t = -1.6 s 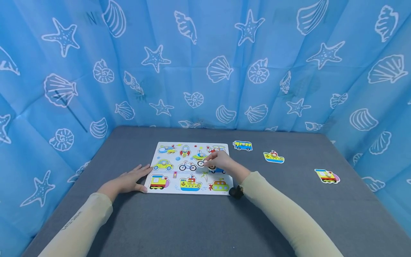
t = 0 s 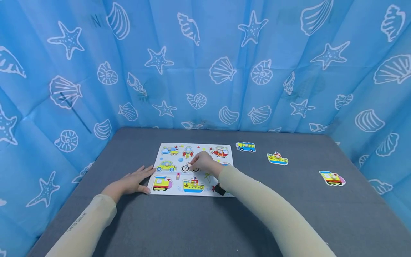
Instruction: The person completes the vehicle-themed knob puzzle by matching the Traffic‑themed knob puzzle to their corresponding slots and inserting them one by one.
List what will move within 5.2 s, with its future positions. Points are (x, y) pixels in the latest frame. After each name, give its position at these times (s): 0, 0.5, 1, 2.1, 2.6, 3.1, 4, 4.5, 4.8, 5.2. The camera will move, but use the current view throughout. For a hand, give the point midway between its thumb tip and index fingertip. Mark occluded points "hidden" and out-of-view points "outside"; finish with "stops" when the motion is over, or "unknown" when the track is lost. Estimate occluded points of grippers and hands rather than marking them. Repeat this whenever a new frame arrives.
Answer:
blue and yellow bus puzzle piece: (246, 147) (246, 147) (246, 147) (246, 147) (246, 147) (246, 147) (245, 152) (243, 155) (240, 159) (235, 162)
right hand: (194, 167) (195, 168) (211, 161) (249, 148) (251, 145) (251, 146) (251, 150) (248, 154) (243, 157) (238, 160)

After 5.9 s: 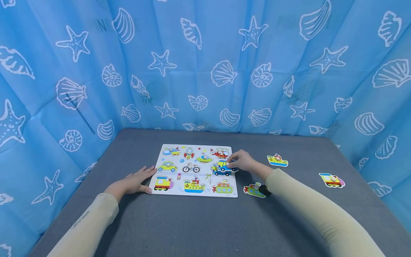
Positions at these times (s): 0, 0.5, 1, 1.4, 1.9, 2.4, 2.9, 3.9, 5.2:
right hand: (231, 165) (225, 167) (224, 168) (234, 160) (259, 161) (285, 169) (310, 171) (335, 175) unknown

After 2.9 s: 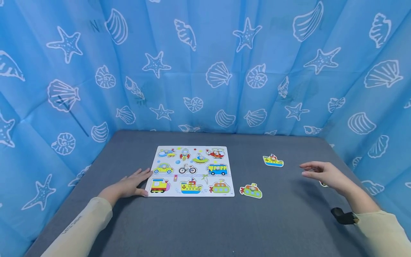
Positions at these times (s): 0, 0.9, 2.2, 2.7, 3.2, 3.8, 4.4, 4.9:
red and yellow train puzzle piece: (327, 180) (327, 180) hidden hidden hidden (308, 177) (294, 178) (279, 179)
right hand: (305, 171) (330, 174) unknown

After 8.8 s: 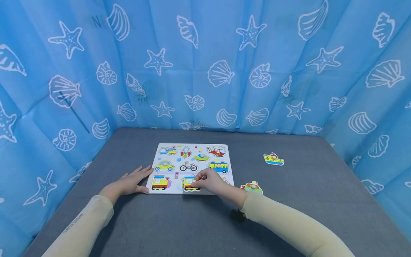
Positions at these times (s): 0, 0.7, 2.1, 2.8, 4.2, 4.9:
red and yellow train puzzle piece: (193, 184) (182, 184) (160, 184) stops
right hand: (197, 184) (184, 184) (165, 186) (164, 184) (216, 177) (242, 175)

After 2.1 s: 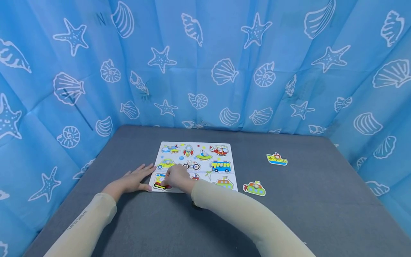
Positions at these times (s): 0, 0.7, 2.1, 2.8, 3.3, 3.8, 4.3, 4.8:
right hand: (168, 184) (167, 183) (219, 176) (245, 175) (257, 179) (266, 173) (279, 163) (284, 159)

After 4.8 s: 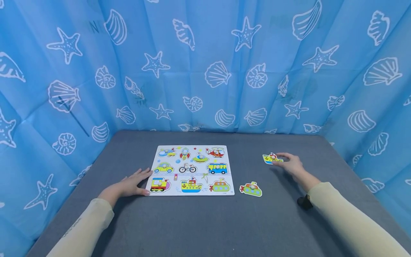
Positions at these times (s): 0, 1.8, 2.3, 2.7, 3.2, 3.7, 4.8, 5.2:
yellow and blue ship puzzle piece: (273, 159) hidden (268, 162) (262, 164) (255, 169) (245, 171) (222, 179) (216, 184)

